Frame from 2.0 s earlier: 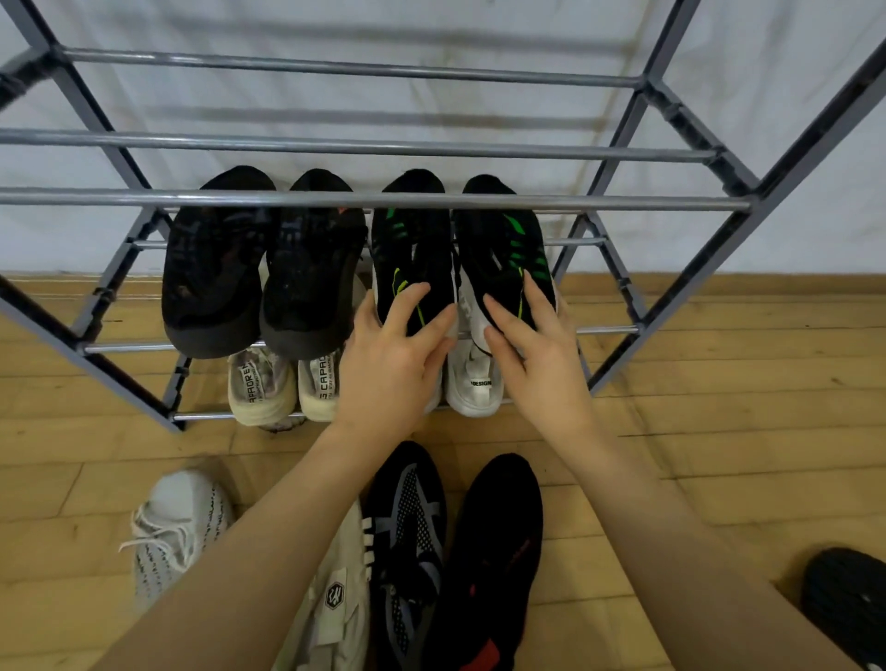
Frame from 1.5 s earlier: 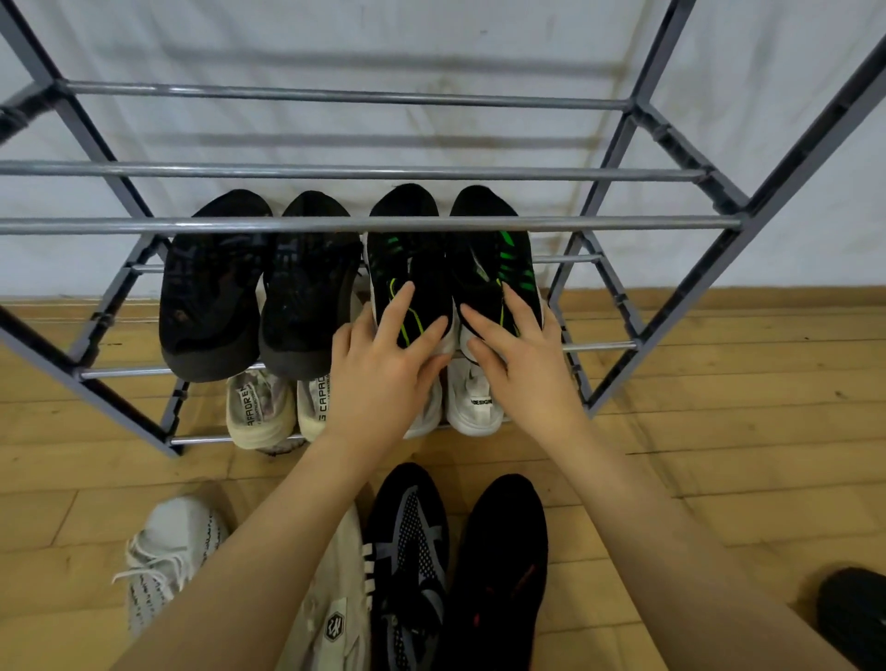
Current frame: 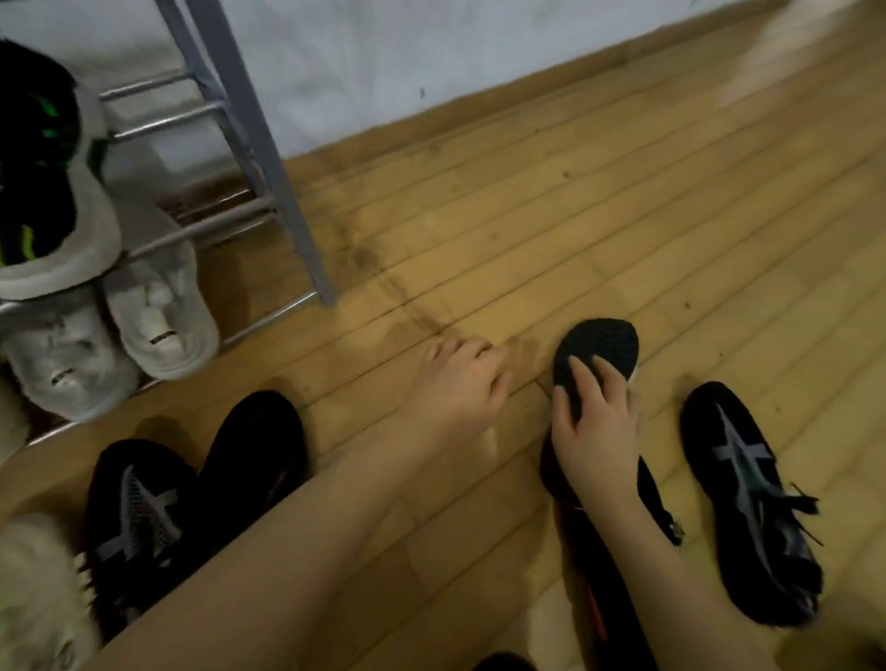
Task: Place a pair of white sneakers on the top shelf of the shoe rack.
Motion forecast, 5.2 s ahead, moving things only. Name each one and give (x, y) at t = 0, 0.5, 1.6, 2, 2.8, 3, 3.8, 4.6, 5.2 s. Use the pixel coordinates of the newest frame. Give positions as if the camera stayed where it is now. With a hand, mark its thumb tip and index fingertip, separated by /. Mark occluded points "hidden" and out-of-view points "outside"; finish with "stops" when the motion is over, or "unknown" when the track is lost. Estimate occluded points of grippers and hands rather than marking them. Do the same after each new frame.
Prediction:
white knit sneaker: (592, 394) (590, 406) (463, 393) (328, 443) (327, 453) stops
white knit sneaker: outside outside outside outside outside outside outside (166, 491) (252, 463)
left hand: (506, 367)/(507, 344) (586, 414)/(578, 373) (457, 430)/(434, 370) (327, 510)/(307, 448) (180, 565)/(172, 518) outside/(2, 635) outside outside (168, 524)/(151, 461)
right hand: (559, 389)/(574, 361) (622, 406)/(626, 372) (480, 409)/(481, 371) (341, 478)/(338, 428) (224, 518)/(219, 474) (78, 615)/(69, 570) outside (61, 585)/(61, 507) (273, 459)/(255, 438)

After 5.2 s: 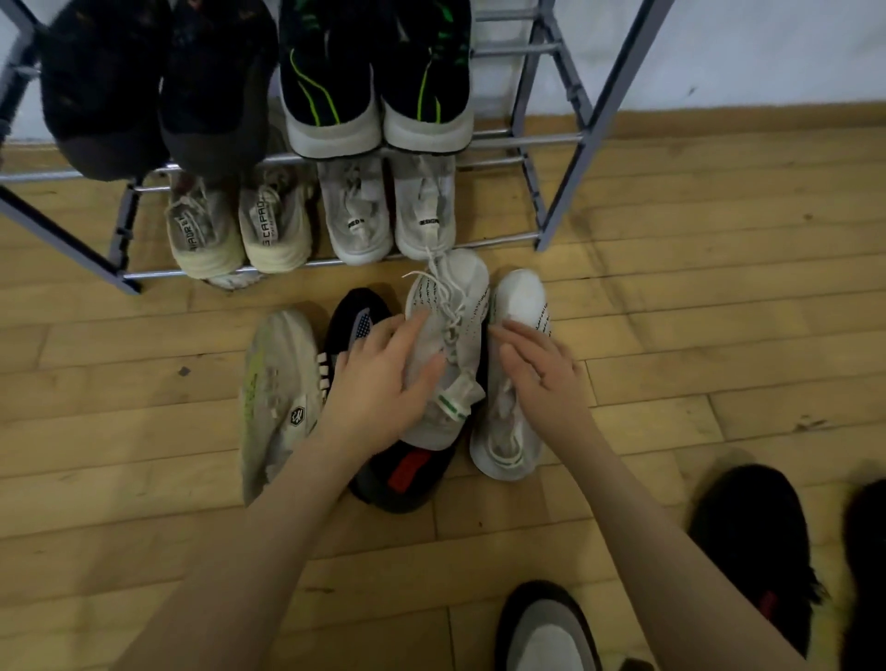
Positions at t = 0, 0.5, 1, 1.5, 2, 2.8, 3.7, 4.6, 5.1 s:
white knit sneaker: (512, 374) (512, 374) (526, 361) (439, 289) (137, 295) outside outside outside outside
white knit sneaker: (443, 349) (444, 336) (443, 336) (324, 314) outside hidden outside outside outside
left hand: (444, 348)/(428, 303) (450, 422)/(443, 383) (464, 418)/(462, 387) (376, 407)/(372, 359) outside unknown
right hand: (504, 343)/(489, 323) (478, 455)/(489, 395) (493, 443)/(503, 387) (409, 412)/(411, 331) (22, 415)/(21, 293) outside outside outside outside

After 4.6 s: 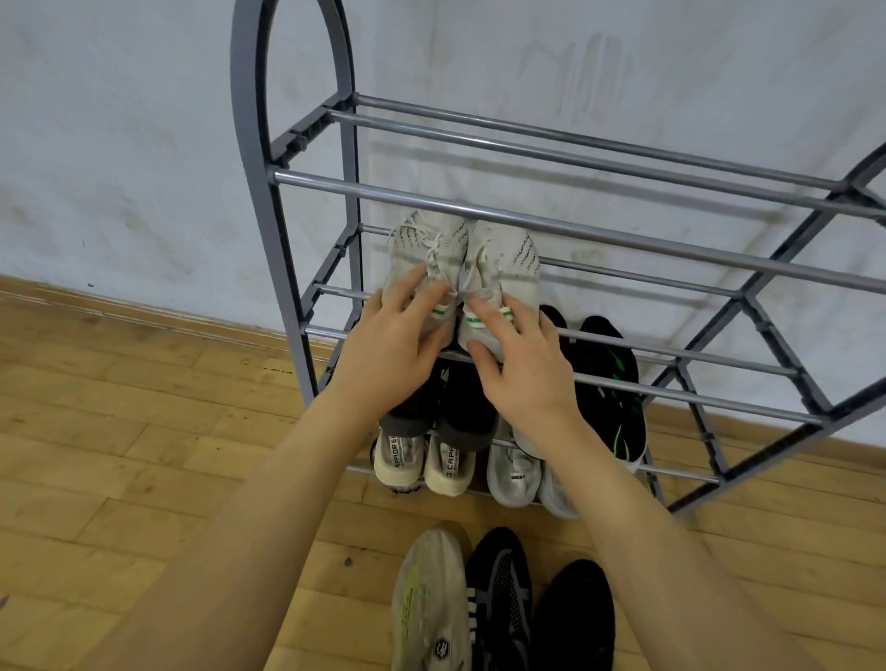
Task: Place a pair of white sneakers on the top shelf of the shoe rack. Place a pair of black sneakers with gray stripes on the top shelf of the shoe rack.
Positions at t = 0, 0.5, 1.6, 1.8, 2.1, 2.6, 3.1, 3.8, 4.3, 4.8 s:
black sneaker with gray stripes: outside outside outside outside outside outside outside (592, 637) (651, 659) outside
black sneaker with red stripes: (574, 623) (574, 623) (574, 623) (574, 623) (574, 623) (574, 623) (574, 623) (574, 623) outside outside
left hand: (448, 325)/(445, 286) (463, 351)/(447, 305) outside outside outside outside (689, 651)/(692, 608) (557, 611)/(550, 566) (567, 664)/(575, 632) outside/(572, 667)
right hand: (470, 340)/(471, 294) (510, 357)/(516, 307) outside outside outside outside outside (583, 659)/(587, 607) outside/(659, 651) outside

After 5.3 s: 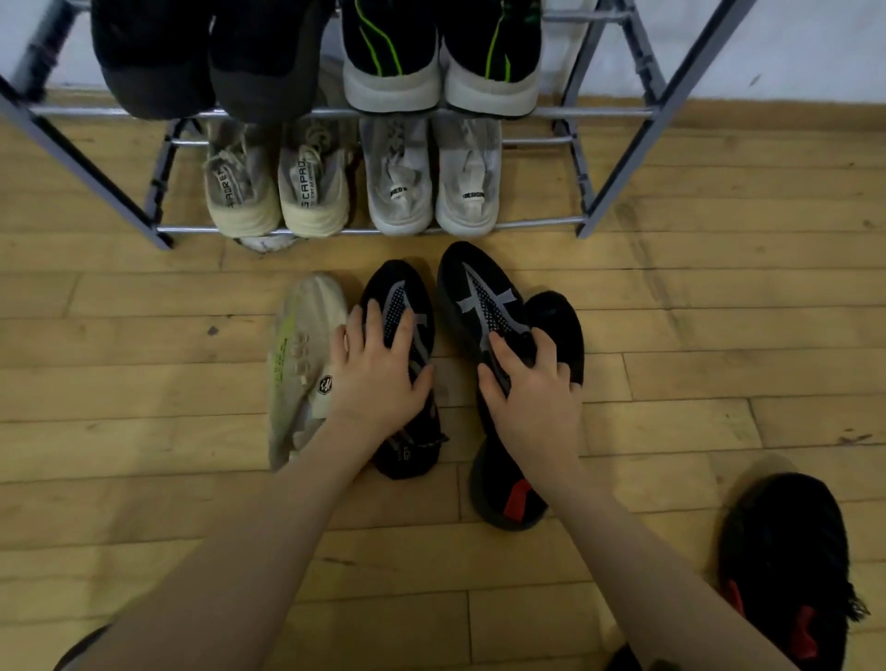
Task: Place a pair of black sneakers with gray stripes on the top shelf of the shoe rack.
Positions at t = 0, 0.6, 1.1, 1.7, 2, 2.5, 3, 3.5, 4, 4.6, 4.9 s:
black sneaker with gray stripes: (490, 335) (510, 308) (504, 319) (508, 329) (483, 298) (245, 114) hidden hidden outside outside outside
black sneaker with gray stripes: (400, 367) (422, 379) (426, 360) (425, 355) (396, 317) (165, 168) hidden outside outside outside outside
left hand: (430, 361)/(402, 307) (470, 346)/(454, 283) (455, 428)/(436, 354) (442, 414)/(448, 379) (421, 395)/(422, 356) (258, 290)/(239, 213) unknown
right hand: (481, 371)/(495, 338) (505, 356)/(519, 323) (494, 405)/(492, 346) (498, 406)/(498, 367) (472, 384)/(473, 336) (334, 288)/(319, 193) unknown

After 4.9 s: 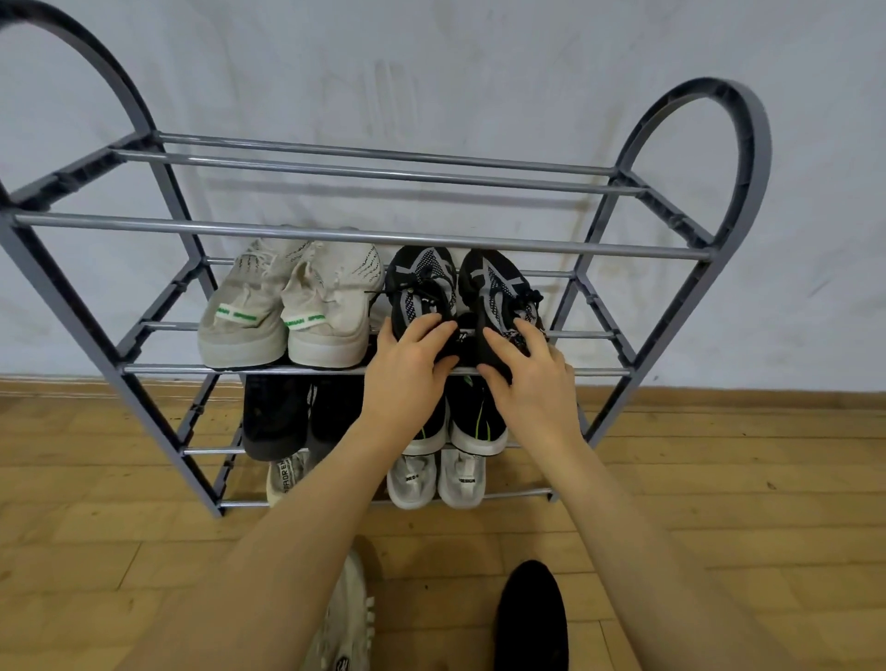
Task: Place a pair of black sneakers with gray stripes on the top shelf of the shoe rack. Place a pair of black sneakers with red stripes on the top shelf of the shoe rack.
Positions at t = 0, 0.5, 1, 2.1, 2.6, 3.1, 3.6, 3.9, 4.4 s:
black sneaker with red stripes: outside outside outside outside outside outside outside (483, 660) (478, 668)
black sneaker with red stripes: (532, 623) (532, 623) (532, 623) (532, 623) (532, 623) (532, 623) (532, 623) (532, 623) outside
left hand: (450, 359)/(448, 324) (445, 363)/(443, 322) (443, 363)/(445, 316) outside outside outside (535, 598)/(532, 548) (458, 575)/(456, 530) (477, 618)/(457, 565)
right hand: (483, 362)/(487, 326) (473, 351)/(477, 316) (478, 361)/(476, 322) outside outside outside (578, 633)/(579, 586) (492, 601)/(494, 563) (512, 640)/(511, 605)

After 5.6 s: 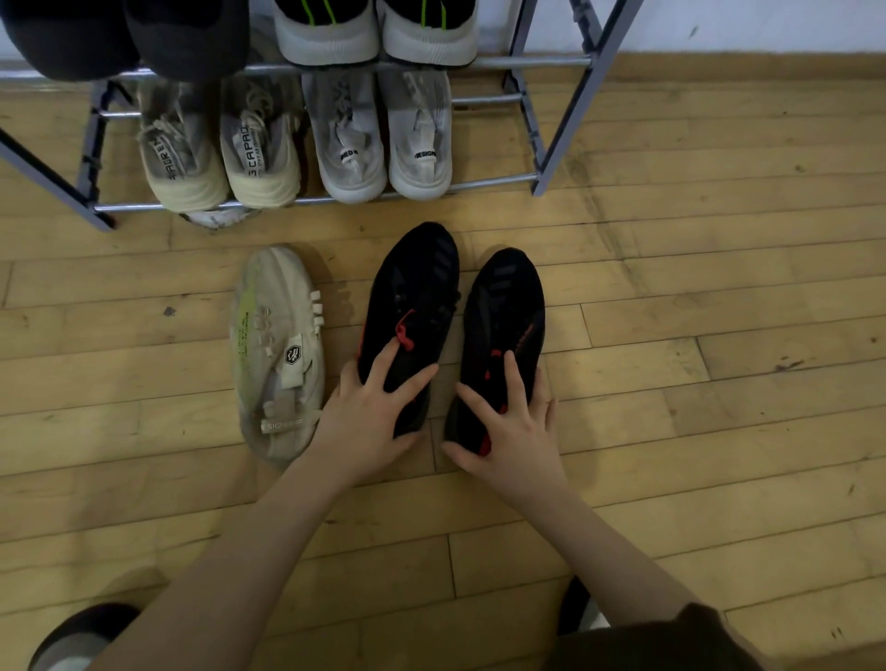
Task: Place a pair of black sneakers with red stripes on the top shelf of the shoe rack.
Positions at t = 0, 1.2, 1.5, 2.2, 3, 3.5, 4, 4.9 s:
black sneaker with red stripes: (408, 325) (429, 313) (524, 210) hidden hidden hidden hidden hidden
black sneaker with red stripes: (498, 346) (526, 318) (641, 226) hidden hidden hidden hidden hidden
left hand: (424, 429)/(434, 358) (461, 403)/(460, 347) (544, 337)/(548, 262) unknown
right hand: (445, 444)/(461, 382) (481, 418)/(495, 363) (558, 343)/(580, 274) unknown

